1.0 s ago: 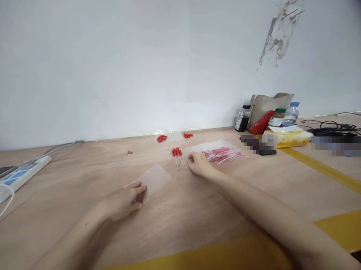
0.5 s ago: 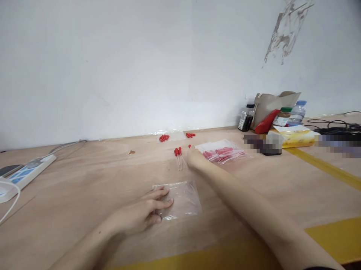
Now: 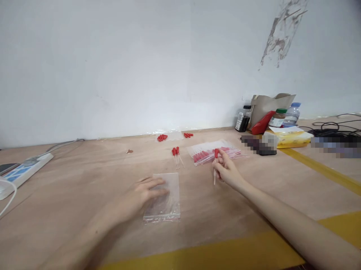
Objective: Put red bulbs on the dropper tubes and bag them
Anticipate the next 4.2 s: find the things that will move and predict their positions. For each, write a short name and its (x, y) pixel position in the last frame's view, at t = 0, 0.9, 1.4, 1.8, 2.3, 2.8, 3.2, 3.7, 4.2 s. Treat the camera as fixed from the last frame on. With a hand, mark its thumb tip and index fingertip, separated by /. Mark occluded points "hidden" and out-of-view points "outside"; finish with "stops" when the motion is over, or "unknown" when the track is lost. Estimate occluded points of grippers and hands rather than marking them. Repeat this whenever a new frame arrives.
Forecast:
clear zip bag: (163, 197) (171, 187) (173, 187) (174, 187) (176, 187) (180, 186) (188, 188) stops
dropper with red bulb: (215, 164) (210, 173) (206, 174) (207, 174) (203, 175) (195, 185) (198, 188) (193, 186) (194, 187)
left hand: (158, 199)/(169, 195) (178, 201)/(182, 184) unknown
right hand: (213, 163)/(216, 148) (214, 165)/(219, 162) (209, 167)/(215, 165) (209, 167)/(215, 165) (205, 172)/(210, 171) (200, 189)/(199, 184) (202, 185)/(203, 184) (204, 182)/(205, 183) (205, 183)/(210, 183)

